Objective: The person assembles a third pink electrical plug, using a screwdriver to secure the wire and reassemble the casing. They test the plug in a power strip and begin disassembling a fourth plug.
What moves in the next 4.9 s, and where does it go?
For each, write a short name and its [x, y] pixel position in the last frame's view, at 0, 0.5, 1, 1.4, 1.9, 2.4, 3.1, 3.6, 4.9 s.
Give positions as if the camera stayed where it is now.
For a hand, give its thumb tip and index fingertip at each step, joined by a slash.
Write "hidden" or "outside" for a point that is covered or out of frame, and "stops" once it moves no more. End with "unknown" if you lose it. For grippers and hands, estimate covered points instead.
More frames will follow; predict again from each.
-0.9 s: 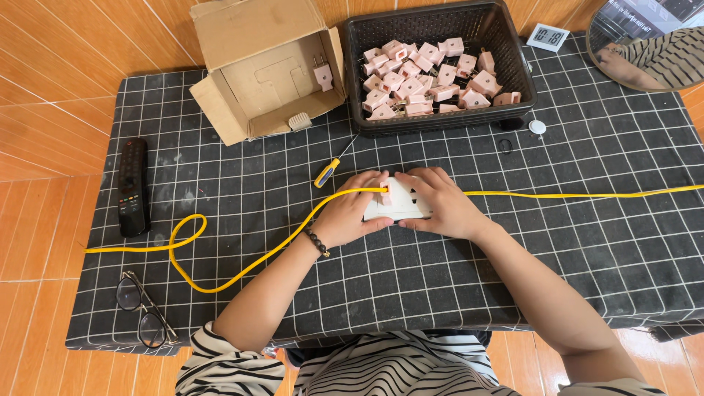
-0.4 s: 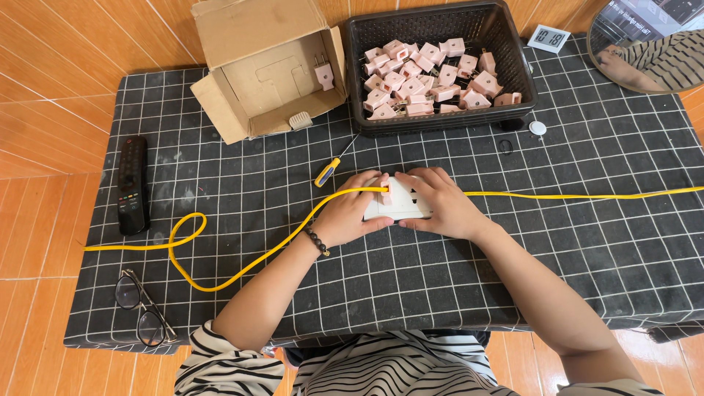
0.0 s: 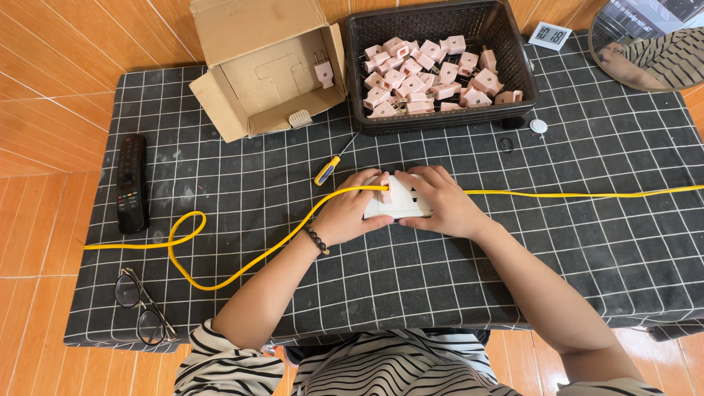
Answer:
left hand: [392, 219]/[386, 175] [391, 219]/[386, 175] [392, 219]/[387, 172] [392, 220]/[382, 162] [392, 218]/[383, 163] [392, 219]/[383, 162] [390, 218]/[387, 175] [390, 218]/[387, 174] [393, 218]/[385, 162]

